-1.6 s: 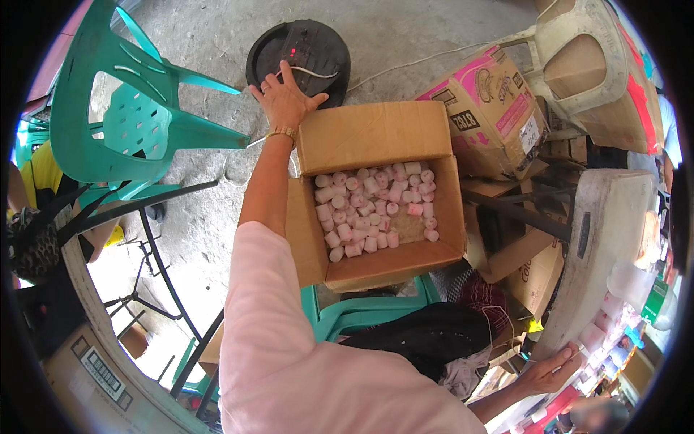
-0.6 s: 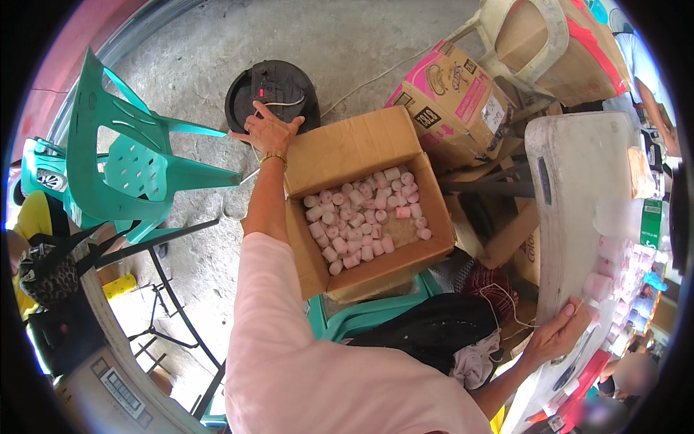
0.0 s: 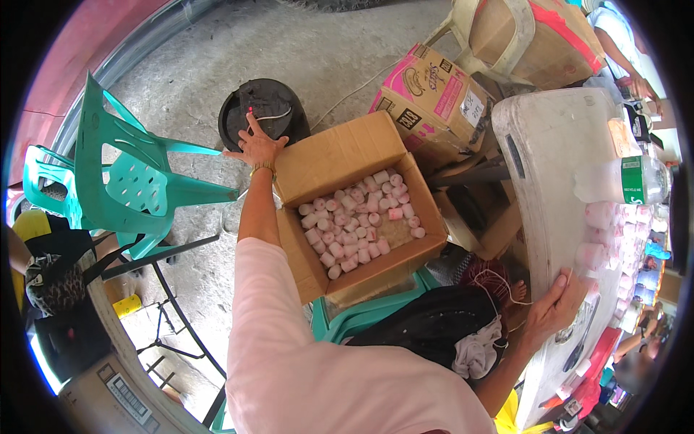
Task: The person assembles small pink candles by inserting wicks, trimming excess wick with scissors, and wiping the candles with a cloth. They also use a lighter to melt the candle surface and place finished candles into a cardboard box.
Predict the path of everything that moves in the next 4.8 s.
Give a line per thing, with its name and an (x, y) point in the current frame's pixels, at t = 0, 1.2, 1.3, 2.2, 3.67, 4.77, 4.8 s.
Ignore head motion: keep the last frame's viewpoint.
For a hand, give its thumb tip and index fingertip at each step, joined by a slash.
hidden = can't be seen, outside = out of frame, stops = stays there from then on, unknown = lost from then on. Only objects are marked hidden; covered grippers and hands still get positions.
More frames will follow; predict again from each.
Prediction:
small pink candle: hidden hidden hidden hidden (495, 371) outside outside
long white wick string: (501, 283) (474, 301) (471, 305) (434, 409) (494, 382) hidden hidden
left hand: (286, 142)/(248, 115) (364, 222)/(368, 208) (374, 228)/(376, 215) (357, 212)/(351, 202) (492, 369)/(509, 359) (494, 326)/(499, 316) (489, 338)/(494, 327)
right hand: (565, 277)/(565, 269) (499, 358)/(488, 350) (510, 363)/(500, 356) outside/(493, 433) (485, 398)/(498, 392) outside outside

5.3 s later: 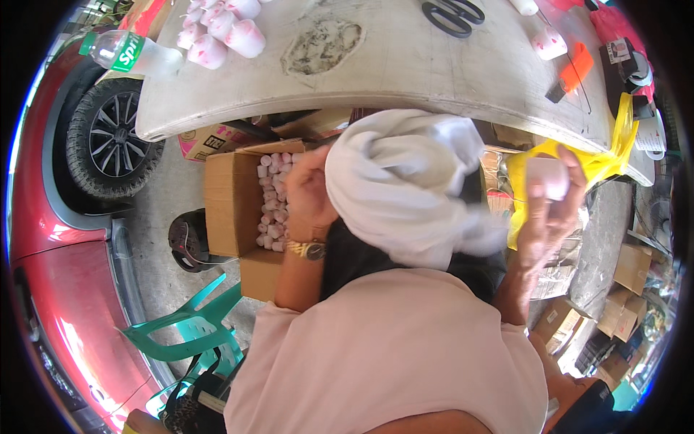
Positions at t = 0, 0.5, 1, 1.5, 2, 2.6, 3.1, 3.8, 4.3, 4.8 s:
small pink candle: (547, 178) (405, 199) (410, 179) (408, 193) (408, 188) (408, 181) (405, 184) (401, 187) (431, 176) (499, 182)
white wiping cloth: (403, 184) (379, 211) (391, 200) (385, 205) (377, 200) (376, 203) (365, 201) (372, 197) (380, 191) (384, 173)
long white wick string: hidden (466, 188) hidden hidden hidden hidden hidden (444, 161) (461, 178) hidden
left hand: (308, 148)/(354, 141) (345, 177)/(371, 171) (385, 161)/(398, 154) (397, 169)/(401, 155) (398, 164)/(401, 148) (387, 165)/(392, 150) (383, 165)/(388, 147) (375, 186)/(384, 166) (394, 183)/(395, 163) (361, 186)/(376, 153)
right hand: (533, 175)/(562, 146) (431, 237)/(450, 147) (443, 202)/(462, 178) (427, 122)/(433, 135) (393, 143)/(409, 152) (416, 134)/(423, 146) (387, 156)/(404, 169) (444, 169)/(453, 158) (424, 196)/(441, 156) (486, 210)/(524, 163)

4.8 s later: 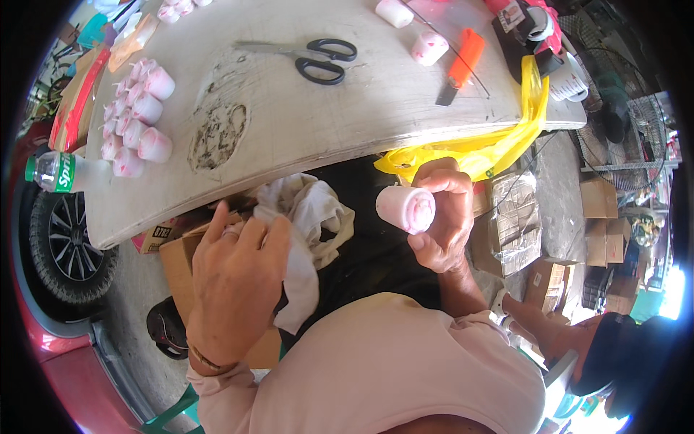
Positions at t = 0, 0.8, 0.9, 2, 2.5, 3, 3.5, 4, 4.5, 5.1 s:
small pink candle: (406, 208) (338, 226) (339, 221) (328, 190) (332, 169) (345, 170) (344, 173) (343, 174) (336, 173) (309, 180)
white wiping cloth: (304, 233) (270, 235) stops
orange-handled knife: (464, 63) (464, 63) (464, 63) (439, 131) (421, 179) (397, 222) (396, 229) (397, 223) (396, 236) (369, 251)
thin metal rod: (453, 50) (446, 47) (439, 39) (426, 69) stops
left hand: (286, 254)/(288, 221) (354, 246)/(337, 209) (355, 244)/(339, 209) (349, 203)/(330, 163) (347, 184)/(333, 146) (347, 184)/(346, 144) (337, 186)/(349, 146) (349, 186)/(352, 154) (339, 189)/(346, 152) (309, 188)/(319, 157)
right hand: (403, 237)/(423, 182) (496, 96)/(495, 97) (491, 94)/(489, 93) (453, 141)/(448, 105) (415, 193)/(404, 142) (395, 238)/(382, 191) (395, 244)/(382, 196) (393, 230)/(387, 184) (390, 248)/(380, 201) (367, 264)/(355, 215)

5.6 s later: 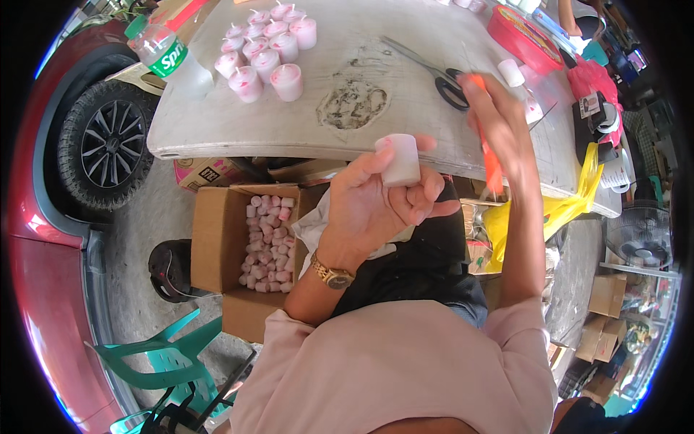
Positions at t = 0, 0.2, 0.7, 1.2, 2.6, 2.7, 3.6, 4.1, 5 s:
small pink candle: (398, 159) (385, 159) (408, 150) (425, 149) (390, 125) (387, 127) (365, 120) (369, 121) (335, 139)
orange-handled knife: (488, 146) (433, 84) (388, 61) (388, 61) (453, 188) (466, 183) (432, 207) (428, 202) (385, 52)
long white wick string: hidden (449, 169) (470, 151) hidden hidden hidden hidden hidden (449, 129)
left hand: (379, 144)/(434, 139) (361, 140)/(421, 135) (376, 129)/(425, 130) (416, 141)/(426, 129) (387, 130)/(386, 102) (384, 131)/(385, 104) (368, 130)/(361, 97) (373, 132)/(363, 101) (325, 142)/(329, 113)
right hand: (473, 89)/(464, 86) (424, 41)/(429, 39) (481, 121)/(469, 115) (463, 106)/(464, 99) (454, 219)/(466, 175) (460, 212)/(474, 166) (440, 237)/(443, 183) (437, 227)/(441, 181) (396, 86)/(407, 52)

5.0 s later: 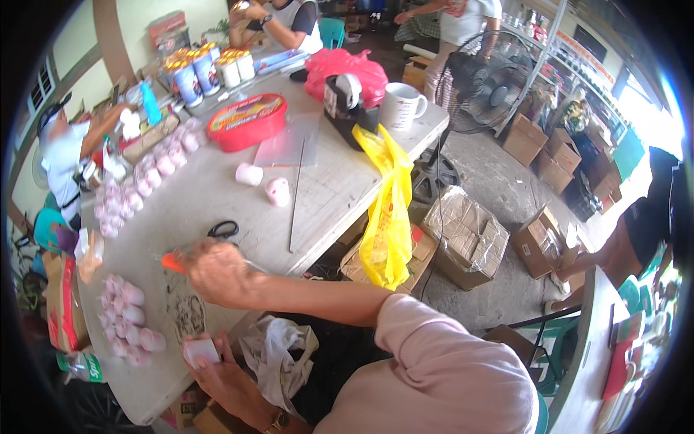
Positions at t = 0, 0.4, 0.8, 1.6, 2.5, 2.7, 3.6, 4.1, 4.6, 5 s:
small pink candle: (202, 352) (235, 358) (254, 360) (258, 353) (231, 339) (233, 337) (233, 341) (245, 339) (251, 335) (264, 337)
orange-handled knife: (176, 263) (165, 285) stops
long white wick string: (254, 265) (304, 281) (313, 287) (275, 332) (252, 337) (252, 333) hidden hidden (238, 335) (258, 346)
left hand: (196, 363)/(187, 337) (218, 356)/(220, 333) (252, 347)/(254, 338) (273, 340)/(277, 344) (210, 346)/(218, 322) (213, 346)/(221, 316) (215, 361)/(218, 315) (250, 346)/(225, 317) (256, 342)/(234, 313) (235, 352)/(242, 320)
right hand: (200, 278)/(183, 252) (223, 311)/(207, 300) (257, 346)/(245, 342) (279, 326)/(275, 324) (261, 336)/(256, 332) (261, 332)/(255, 330) (267, 335)/(251, 332) (274, 330)/(267, 324) (279, 326)/(270, 318) (283, 336)/(268, 319)

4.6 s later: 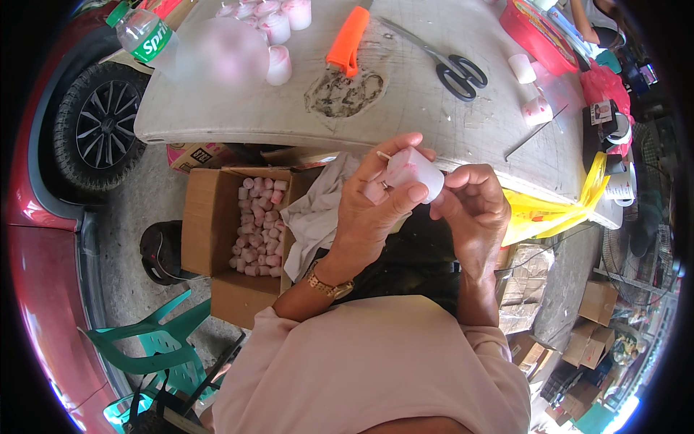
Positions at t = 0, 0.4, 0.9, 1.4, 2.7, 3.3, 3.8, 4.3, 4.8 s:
small pink candle: (414, 176) (419, 191) (428, 253) (532, 248) hidden hidden hidden hidden hidden
small pink candle: hidden hidden hidden hidden hidden (294, 213) (308, 206) (350, 187) (403, 195)
white wiping cloth: (317, 212) (317, 212) (317, 212) (317, 212) (317, 212) (317, 212) (317, 212) (317, 212) (350, 205)
long white wick string: (384, 155) (388, 186) (393, 223) (417, 243) (411, 219) (442, 226) (413, 206) (426, 180) (408, 226)
left hand: (422, 190)/(413, 136) (384, 172)/(417, 151) (294, 150)/(317, 158) (75, 168)/(87, 156) (259, 213)/(261, 210) (306, 230)/(311, 220) (277, 212)/(274, 211) (331, 191)/(334, 165) (323, 215)/(320, 206)
right hand: (433, 196)/(441, 183) (425, 208)/(440, 181) (429, 260)/(431, 235) (525, 247)/(531, 239) (453, 184)/(446, 192) (484, 195)/(476, 200) (438, 216)/(433, 206) (365, 201)/(358, 178) (405, 200)/(410, 186)

